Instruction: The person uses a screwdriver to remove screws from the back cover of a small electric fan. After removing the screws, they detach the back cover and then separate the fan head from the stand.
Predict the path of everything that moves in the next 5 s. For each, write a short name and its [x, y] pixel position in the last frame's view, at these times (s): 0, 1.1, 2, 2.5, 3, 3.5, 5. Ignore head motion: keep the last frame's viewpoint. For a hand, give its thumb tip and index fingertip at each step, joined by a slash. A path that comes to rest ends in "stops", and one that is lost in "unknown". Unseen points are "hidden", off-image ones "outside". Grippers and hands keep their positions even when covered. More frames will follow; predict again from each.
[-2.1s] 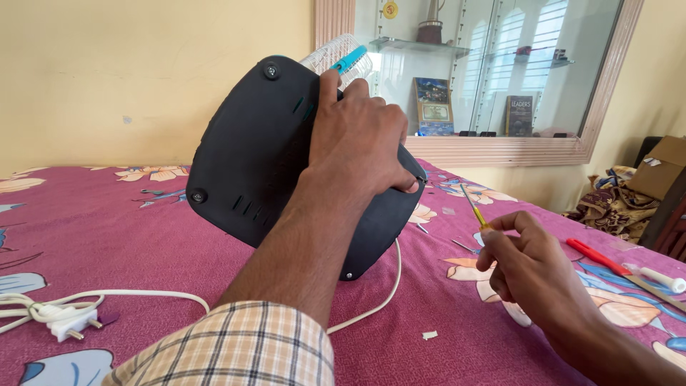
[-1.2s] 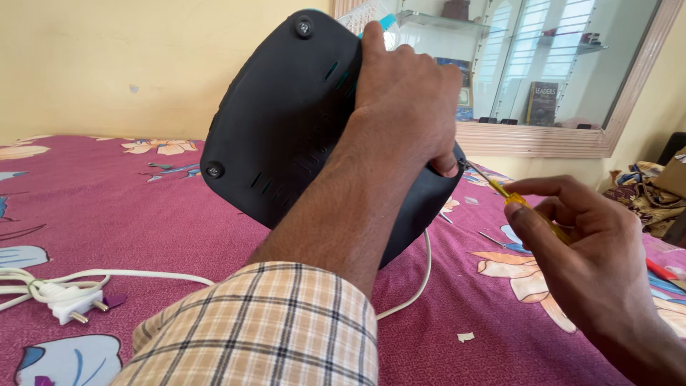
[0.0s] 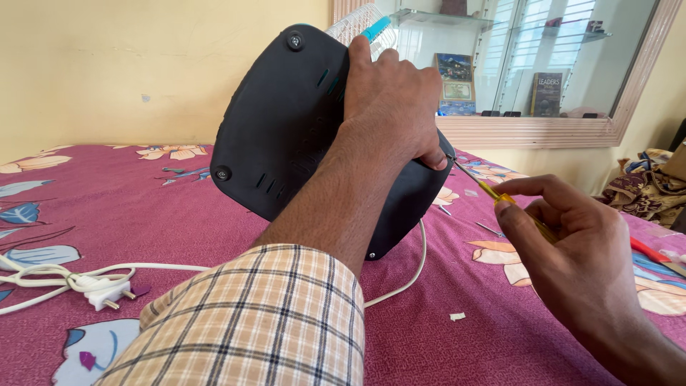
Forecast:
yellow-handled screwdriver: [504, 199] [493, 198] [505, 197] [497, 198] [486, 194] [500, 203] [491, 191]
right hand: [504, 209]/[503, 194] [509, 184]/[475, 191] [493, 201]/[496, 184] [483, 197]/[479, 183] [514, 192]/[474, 190] [509, 188]/[491, 200] [499, 204]/[492, 179]

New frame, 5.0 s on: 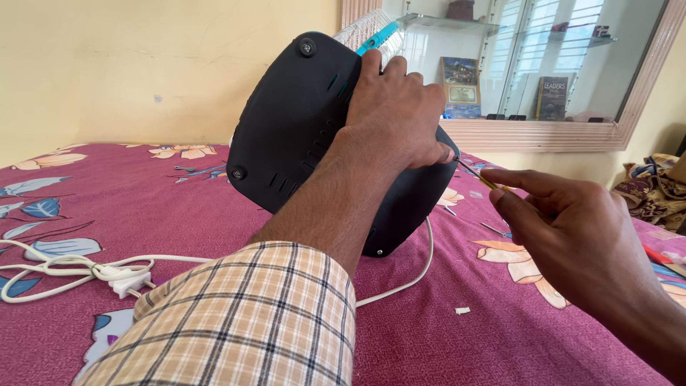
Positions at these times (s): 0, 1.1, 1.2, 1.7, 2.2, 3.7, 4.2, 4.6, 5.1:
yellow-handled screwdriver: [494, 188] [481, 179] [479, 181] [496, 188] [512, 189] [481, 192] [508, 187] stops
right hand: [501, 200]/[495, 176] [481, 179]/[471, 187] [486, 181]/[465, 188] [526, 197]/[489, 187] [498, 194]/[498, 171] [505, 192]/[510, 196] [498, 196]/[498, 177] [487, 187]/[489, 172] [492, 195]/[491, 179]

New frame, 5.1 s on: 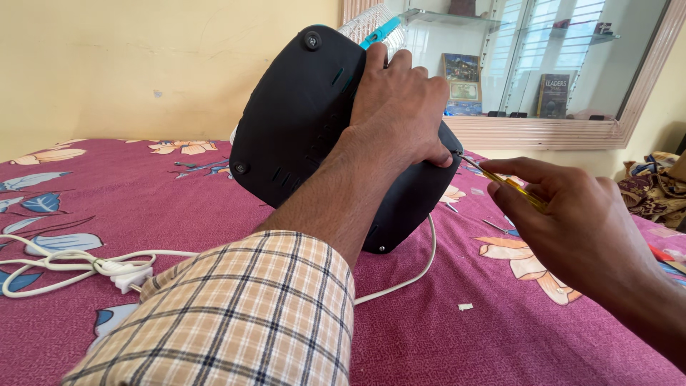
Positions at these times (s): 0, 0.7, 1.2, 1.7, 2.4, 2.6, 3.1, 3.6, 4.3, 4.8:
yellow-handled screwdriver: [508, 184] [484, 174] [485, 186] [494, 195] [505, 186] [497, 180] [478, 180] [481, 190] [496, 172] [507, 174]
right hand: [497, 191]/[496, 176] [489, 182]/[478, 171] [502, 183]/[505, 189] [514, 183]/[507, 201] [496, 195]/[490, 170] [499, 189]/[491, 174] [489, 183]/[463, 176] [497, 189]/[515, 206] [494, 182]/[497, 169] [500, 182]/[495, 168]

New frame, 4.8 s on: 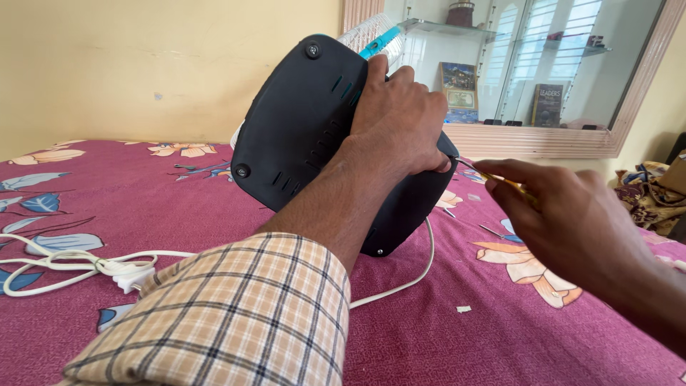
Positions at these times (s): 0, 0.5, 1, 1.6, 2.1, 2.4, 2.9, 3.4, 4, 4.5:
yellow-handled screwdriver: [502, 181] [469, 182] [468, 186] [491, 201] [503, 194] [501, 190] [496, 186] [479, 185] [481, 194] [519, 183]
right hand: [495, 189]/[490, 174] [480, 179]/[453, 189] [480, 183]/[453, 165] [507, 192]/[487, 200] [502, 206]/[496, 185] [498, 202]/[495, 179] [494, 192]/[492, 189] [484, 187]/[470, 202] [500, 185]/[463, 186] [511, 165]/[469, 183]

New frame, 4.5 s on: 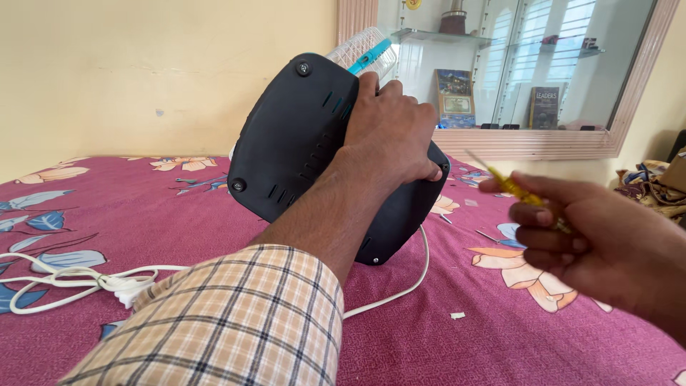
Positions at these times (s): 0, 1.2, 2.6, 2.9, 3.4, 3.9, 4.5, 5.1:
yellow-handled screwdriver: [514, 190] [494, 195] [472, 206] [465, 205] [502, 201] [493, 186] [481, 184] [472, 186]
left hand: [437, 181]/[414, 132] [431, 182]/[410, 125] [433, 186]/[416, 130] [430, 187]/[415, 132] [434, 178]/[408, 134] [430, 180]/[404, 135] [431, 192]/[424, 126] [431, 196]/[420, 139]
right hand: [506, 173]/[466, 191] [492, 207]/[486, 187] [479, 192]/[452, 201] [476, 201]/[479, 205] [501, 178]/[465, 194] [488, 199]/[477, 176] [482, 194]/[479, 190] [479, 192]/[470, 190]

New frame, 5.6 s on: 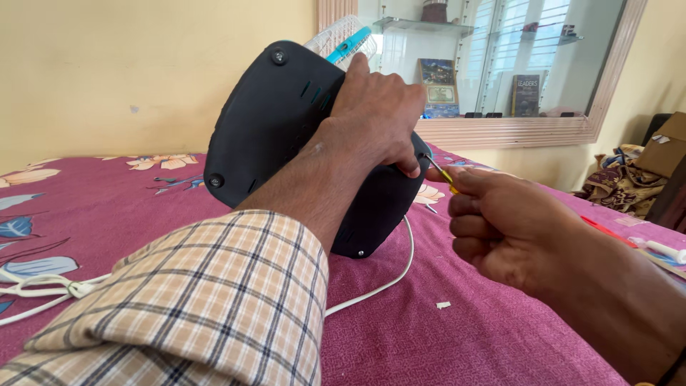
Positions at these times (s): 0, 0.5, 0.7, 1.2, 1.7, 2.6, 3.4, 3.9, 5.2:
small electric fan with black base: [298, 137] [299, 134] [301, 134] [305, 127] [296, 113] [292, 124] [294, 123] [294, 123] [297, 128]
yellow-handled screwdriver: [451, 186] [446, 176] [455, 178] [506, 153] [493, 170] [480, 175] [480, 175] [479, 169] [445, 179]
left hand: [414, 183]/[404, 119] [415, 179]/[402, 114] [412, 175]/[400, 112] [412, 169]/[396, 115] [416, 172]/[407, 104] [415, 183]/[401, 111] [415, 182]/[402, 110] [415, 183]/[403, 111] [413, 190]/[405, 114]
right hand: [460, 170]/[440, 178] [466, 174]/[442, 168] [470, 169]/[454, 171] [493, 161]/[505, 153] [488, 181]/[491, 167] [467, 186]/[473, 170] [470, 180]/[475, 170] [470, 176]/[472, 169] [457, 174]/[436, 175]

